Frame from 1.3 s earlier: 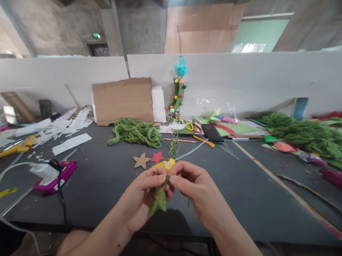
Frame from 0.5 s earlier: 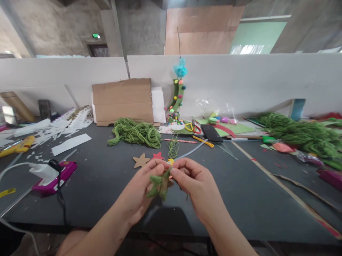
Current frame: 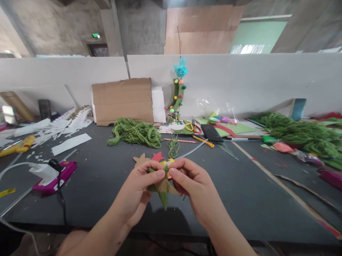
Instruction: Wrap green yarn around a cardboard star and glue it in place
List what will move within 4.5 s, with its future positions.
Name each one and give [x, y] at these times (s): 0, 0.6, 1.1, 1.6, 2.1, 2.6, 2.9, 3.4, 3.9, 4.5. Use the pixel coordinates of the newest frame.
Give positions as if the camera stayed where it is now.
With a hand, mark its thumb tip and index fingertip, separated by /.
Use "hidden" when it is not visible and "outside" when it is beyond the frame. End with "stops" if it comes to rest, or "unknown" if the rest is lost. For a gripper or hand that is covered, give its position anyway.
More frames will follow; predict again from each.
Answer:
cardboard star wrapped in green yarn: [163, 186] [164, 195] [164, 187] [167, 192] [163, 183] [165, 186] [165, 192] [164, 181] [163, 184] [165, 193]
left hand: [167, 170]/[162, 171] [171, 178]/[174, 175] [169, 170]/[166, 175] [170, 174]/[165, 177] [159, 160]/[167, 170] [167, 171]/[164, 174] [170, 176]/[169, 179] [163, 164]/[170, 168] [167, 171]/[163, 172] [172, 177]/[177, 181]
right hand: [168, 169]/[170, 173] [170, 172]/[172, 176] [169, 169]/[169, 173] [170, 171]/[175, 173] [170, 167]/[174, 173] [170, 169]/[172, 173] [172, 173]/[176, 176] [171, 169]/[175, 174] [171, 169]/[171, 176] [172, 173]/[174, 176]

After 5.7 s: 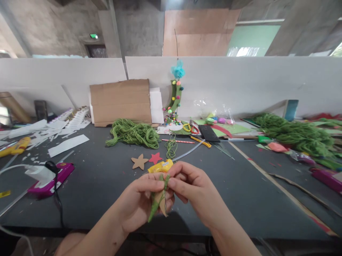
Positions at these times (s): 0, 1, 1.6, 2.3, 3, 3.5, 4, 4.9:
cardboard star wrapped in green yarn: [160, 198] [166, 193] [162, 182] [161, 190] [163, 179] [165, 192] [169, 182] [161, 179]
left hand: [167, 182]/[173, 183] [169, 182]/[164, 179] [165, 171]/[161, 174] [169, 174]/[173, 176] [165, 172]/[162, 171] [170, 180]/[169, 180] [169, 170]/[167, 175] [160, 165]/[163, 169]
right hand: [166, 177]/[168, 179] [170, 174]/[167, 171] [169, 171]/[168, 176] [168, 171]/[171, 177] [171, 172]/[170, 177] [171, 178]/[173, 183] [169, 170]/[170, 176] [168, 171]/[166, 176]

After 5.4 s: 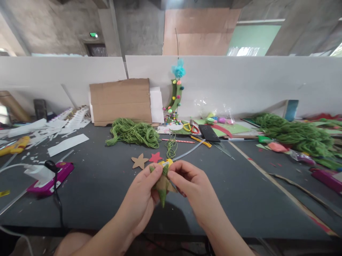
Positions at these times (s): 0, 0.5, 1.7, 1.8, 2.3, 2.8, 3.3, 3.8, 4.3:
cardboard star wrapped in green yarn: [162, 183] [165, 181] [168, 178] [169, 177] [163, 183] [163, 188] [155, 187] [149, 189] [151, 186]
left hand: [162, 165]/[164, 173] [163, 168]/[171, 168] [167, 173]/[167, 170] [168, 175]/[168, 169] [163, 171]/[162, 176] [154, 171]/[156, 182] [138, 170]/[140, 168] [151, 184]/[151, 182] [154, 177]/[154, 177]
right hand: [168, 171]/[169, 177] [171, 168]/[170, 175] [171, 169]/[174, 172] [173, 168]/[176, 174] [170, 174]/[174, 181] [177, 203]/[164, 210] [163, 176]/[167, 186] [155, 182]/[154, 188] [158, 179]/[155, 187]

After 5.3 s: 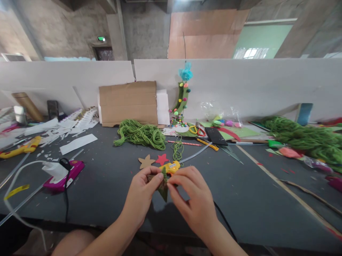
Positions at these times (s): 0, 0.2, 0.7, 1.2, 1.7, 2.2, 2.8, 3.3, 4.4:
cardboard star wrapped in green yarn: [163, 184] [149, 166] [138, 163] [139, 167] [143, 162] [145, 163] [145, 163] [141, 159] [140, 152]
yellow hot glue gun: [173, 168] [173, 168] [171, 171] [187, 164] [193, 180] [190, 184] [190, 184] [189, 174] [185, 183]
left hand: [164, 172]/[163, 173] [149, 158]/[146, 158] [138, 153]/[135, 154] [146, 167]/[136, 160] [150, 161]/[146, 158] [152, 164]/[145, 160] [152, 164]/[146, 160] [147, 160]/[141, 155] [146, 151]/[142, 150]
right hand: [173, 182]/[168, 186] [194, 161]/[194, 177] [176, 174]/[179, 179] [184, 173]/[183, 172] [182, 179]/[181, 178] [177, 182]/[183, 190] [176, 183]/[183, 191] [180, 177]/[182, 182] [173, 152]/[175, 149]

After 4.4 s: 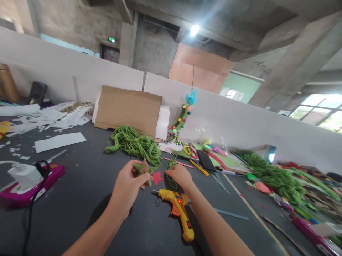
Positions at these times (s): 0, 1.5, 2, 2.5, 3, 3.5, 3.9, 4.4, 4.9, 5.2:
cardboard star wrapped in green yarn: [144, 171] [165, 197] [164, 197] [162, 195] [164, 198] [169, 200] [167, 197] [172, 203] [176, 207] [175, 206]
loose strand of green yarn: [172, 171] [190, 192] [187, 191] [188, 192] [191, 195] [193, 196] [198, 198] [204, 200] [202, 199] [200, 198]
left hand: [152, 171]/[146, 168] [170, 203]/[167, 195] [169, 202]/[165, 194] [170, 199]/[163, 191] [171, 203]/[169, 193] [174, 205]/[172, 195] [176, 197]/[171, 195] [178, 205]/[176, 200] [182, 209]/[175, 201] [182, 210]/[174, 200]
right hand: [167, 170]/[169, 167] [180, 200]/[181, 209] [175, 200]/[175, 208] [176, 198]/[177, 204] [175, 204]/[171, 208] [180, 210]/[172, 213] [187, 211]/[178, 209] [192, 202]/[188, 205] [192, 201]/[190, 207] [185, 202]/[185, 211]

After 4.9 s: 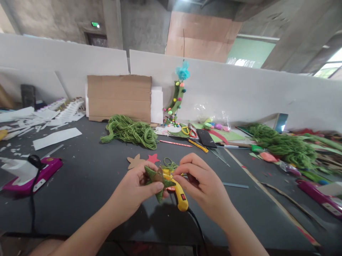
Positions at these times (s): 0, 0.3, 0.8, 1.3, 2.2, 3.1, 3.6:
cardboard star wrapped in green yarn: [159, 181] [158, 179] [150, 172] [162, 188] [160, 183] [150, 173] [163, 190]
loose strand of green yarn: [170, 166] [168, 165] [168, 164] [172, 168] [169, 180] [158, 178] [170, 184]
left hand: [166, 182]/[158, 175] [165, 182]/[158, 174] [155, 171]/[150, 170] [169, 191]/[163, 184] [165, 186]/[161, 181] [155, 173]/[151, 170] [169, 192]/[163, 184]
right hand: [177, 174]/[174, 180] [170, 176]/[170, 183] [165, 179]/[159, 182] [170, 183]/[172, 190] [171, 181]/[168, 188] [163, 183]/[158, 188] [170, 182]/[174, 190]

